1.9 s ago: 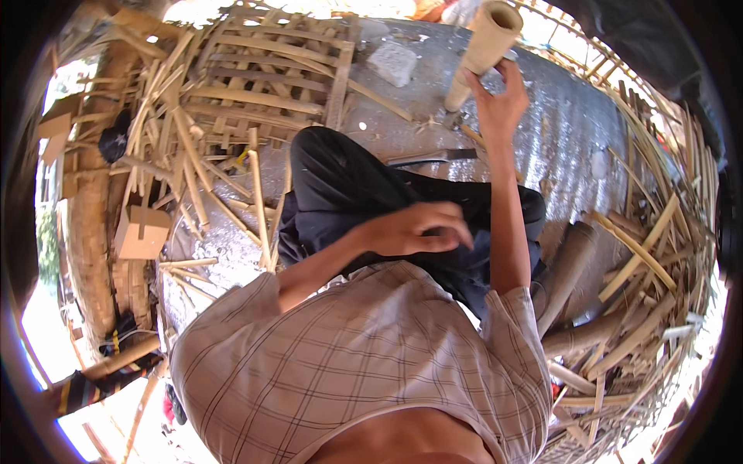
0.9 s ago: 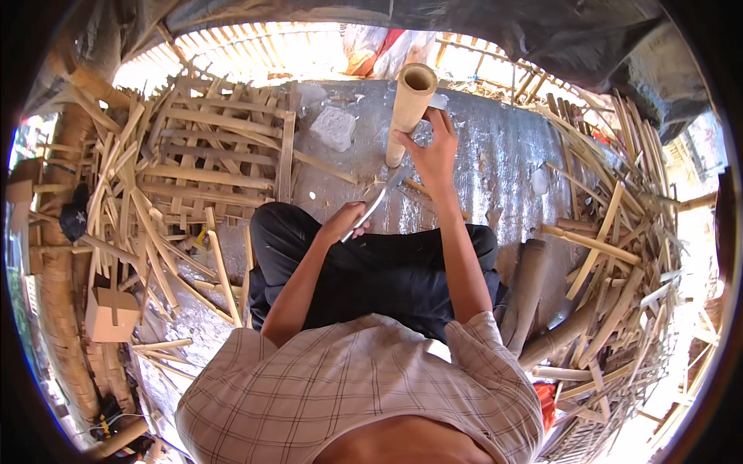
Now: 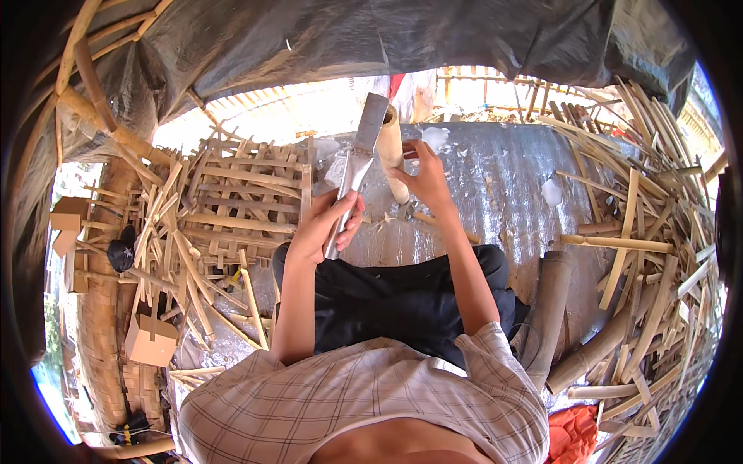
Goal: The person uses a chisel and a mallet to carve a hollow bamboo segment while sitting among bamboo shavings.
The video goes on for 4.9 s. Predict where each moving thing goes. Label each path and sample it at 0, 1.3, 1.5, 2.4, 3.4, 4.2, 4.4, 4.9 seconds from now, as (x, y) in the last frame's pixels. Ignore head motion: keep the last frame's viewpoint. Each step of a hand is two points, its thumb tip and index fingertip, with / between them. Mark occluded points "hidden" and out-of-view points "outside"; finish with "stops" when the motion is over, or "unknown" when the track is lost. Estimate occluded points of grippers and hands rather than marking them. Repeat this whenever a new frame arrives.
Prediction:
hollow bamboo segment: (392, 153) (386, 150) (383, 149) (377, 152) (377, 149) (405, 148) (399, 151) (394, 146)
steel chisel knife: (356, 168) (323, 186) (327, 185) (326, 198) (336, 193) (374, 184) stops
left hand: (352, 194)/(360, 206) (325, 205)/(346, 188) (324, 201)/(350, 189) (325, 208)/(348, 225) (336, 190)/(355, 210) (366, 191)/(377, 221) (360, 195)/(369, 226) (353, 200)/(364, 230)
right hand: (393, 171)/(403, 147) (384, 169)/(393, 145) (381, 169)/(390, 144) (376, 171)/(384, 147) (377, 170)/(384, 149) (394, 169)/(406, 152) stops

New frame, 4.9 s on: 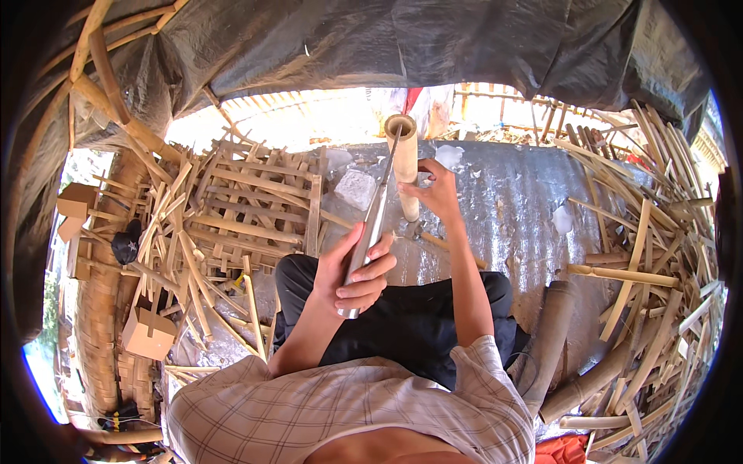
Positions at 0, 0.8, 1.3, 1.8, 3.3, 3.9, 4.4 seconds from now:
hollow bamboo segment: (406, 165) (406, 164) (385, 168) (364, 183) (344, 191) (348, 196) (352, 194)
steel chisel knife: (376, 211) (373, 201) (364, 203) (352, 217) (359, 215) (369, 218) (370, 215)
wooden-handled hammer: (438, 241) (438, 241) (445, 244) (456, 253) (425, 124) (430, 158) (439, 138)
left hand: (359, 222)/(368, 255) (356, 211)/(366, 244) (351, 207)/(359, 240) (346, 215)/(352, 247) (354, 208)/(364, 240) (362, 210)/(374, 243) (365, 208)/(378, 241)
right hand: (402, 186)/(414, 167) (401, 186)/(413, 169) (458, 247)/(463, 232) (471, 246)/(469, 241) (473, 187)/(494, 192) (472, 196)/(492, 201) (479, 196)/(495, 202)

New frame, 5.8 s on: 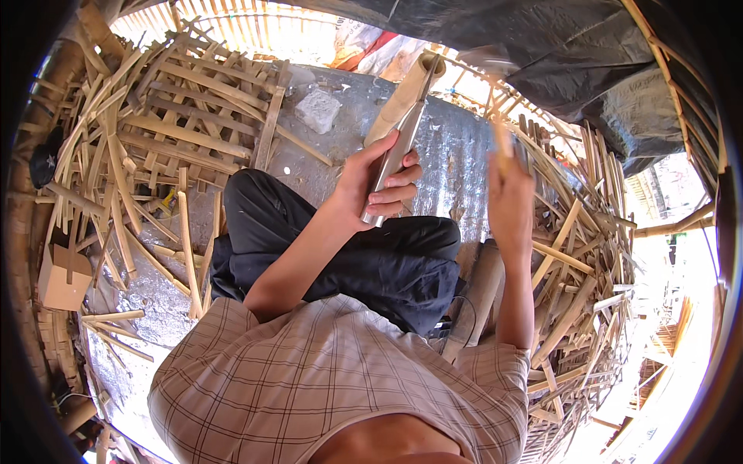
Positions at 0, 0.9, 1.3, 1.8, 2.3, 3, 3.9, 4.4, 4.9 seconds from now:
hollow bamboo segment: (398, 106) (384, 93) (389, 99) (393, 96) (411, 106) (414, 103) stops
steel chisel knife: (403, 139) (388, 129) (403, 131) (405, 134) (427, 156) (425, 146) (419, 136) (418, 132) (421, 138)
wooden-handled hammer: (499, 118) (464, 96) (474, 93) (528, 87) (562, 118) (528, 128) (571, 143) (531, 148) (472, 129)
left hand: (393, 130)/(402, 165) (378, 121)/(390, 154) (393, 127)/(402, 161) (398, 130)/(406, 164) (416, 149)/(422, 185) (434, 169)/(428, 179) (427, 160)/(429, 165) (428, 155)/(420, 163) (428, 165)/(419, 172)
right hand: (492, 157)/(500, 164) (482, 142)/(491, 142) (485, 135)/(496, 138) (522, 136)/(522, 146) (521, 140)/(518, 153) (516, 164)/(515, 174) (530, 160)/(524, 167) (497, 157)/(498, 161) (487, 170)/(492, 178)

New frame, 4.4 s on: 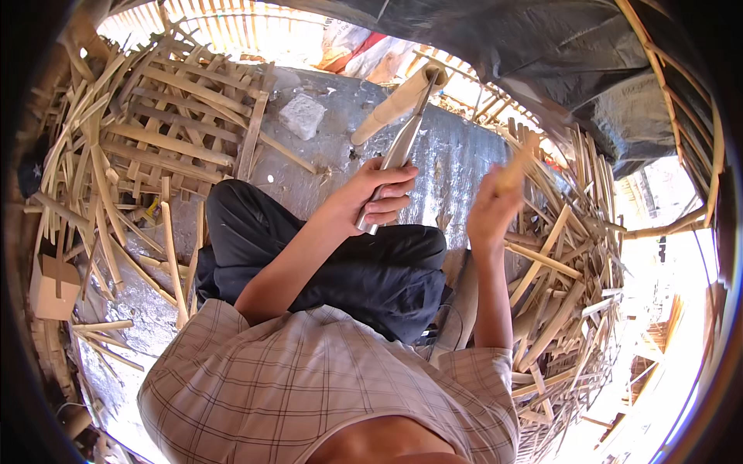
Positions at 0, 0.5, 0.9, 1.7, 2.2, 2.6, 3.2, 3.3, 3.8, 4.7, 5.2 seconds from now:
hollow bamboo segment: (396, 104) (397, 109) (392, 104) (381, 94) (375, 85) (368, 72) (373, 65) (371, 63) (375, 67) (372, 81) (384, 96)
steel chisel knife: (402, 146) (405, 152) (396, 148) (387, 131) (382, 123) (370, 107) (379, 95) (376, 93) (379, 101) (371, 109) (388, 121)
wooden-handled hammer: (520, 160) (459, 140) (460, 137) (454, 107) (470, 85) (488, 60) (478, 68) (445, 77) (454, 68) (498, 73) (443, 109)
left hand: (412, 170)/(404, 178) (412, 180)/(402, 187) (407, 173)/(401, 181) (400, 155)/(398, 163) (400, 148)/(397, 152) (387, 128)/(387, 128) (396, 120)/(391, 123) (394, 118)/(386, 123) (397, 124)/(393, 128) (393, 127)/(375, 137) (402, 139)/(386, 147)
right hand: (484, 170)/(485, 173) (474, 183)/(479, 191) (463, 177)/(468, 185) (470, 149)/(476, 157) (478, 131)/(486, 139) (482, 111)/(492, 120) (466, 106)/(474, 113) (465, 113)/(476, 121) (469, 109)/(479, 111) (466, 117)/(473, 128) (451, 142)/(459, 145)

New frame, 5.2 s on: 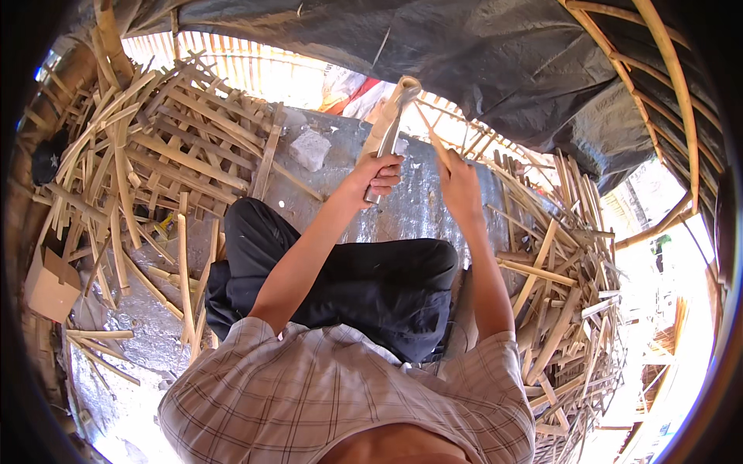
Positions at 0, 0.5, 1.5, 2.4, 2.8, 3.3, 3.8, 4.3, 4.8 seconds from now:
hollow bamboo segment: (383, 123) (384, 124) (387, 105) (385, 107) (386, 110) (383, 111) (388, 111) (391, 114) (379, 113)
wooden-handled hammer: (431, 131) (426, 141) (509, 151) (435, 136) (433, 138) (447, 126) (506, 147) (417, 141) (416, 133)
right hand: (439, 157)/(446, 160) (435, 170)/(443, 178) (458, 154)/(463, 164) (450, 161)/(454, 166) (441, 168)/(447, 173) (452, 159)/(458, 162) (454, 154)/(461, 157) (434, 168)/(440, 171) (433, 170)/(441, 172)

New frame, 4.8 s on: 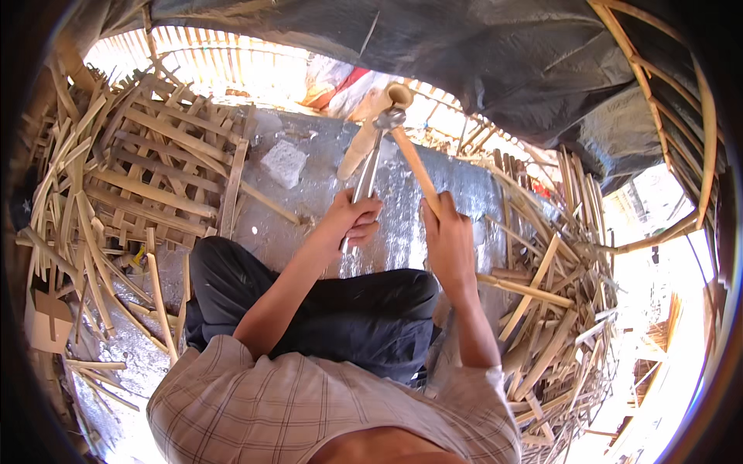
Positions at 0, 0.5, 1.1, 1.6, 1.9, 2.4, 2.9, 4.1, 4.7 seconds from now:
hollow bamboo segment: (367, 135) (372, 118) (359, 125) (307, 128) (313, 142) (323, 152) (381, 160) (378, 151) (381, 154)
steel chisel knife: (365, 181) (354, 171) (339, 170) (263, 146) (254, 165) (265, 187) (314, 158) (333, 134) (332, 145)
wooden-handled hammer: (413, 160) (453, 148) (395, 176) (401, 267) (401, 262) (400, 264) (407, 262) (425, 178) (458, 173)
left hand: (383, 203)/(374, 206) (366, 194)/(361, 198) (354, 192)/(353, 188) (284, 166)/(272, 166) (264, 188)/(254, 193) (279, 213)/(268, 205) (312, 184)/(305, 169) (307, 158)/(301, 142) (304, 170)/(298, 153)
right hand: (431, 210)/(441, 213) (444, 189)/(452, 192) (416, 213)/(424, 204) (392, 269)/(390, 262) (390, 268)/(386, 265) (391, 266)/(389, 264) (402, 270)/(398, 282) (433, 221)/(445, 230) (467, 218)/(468, 228)

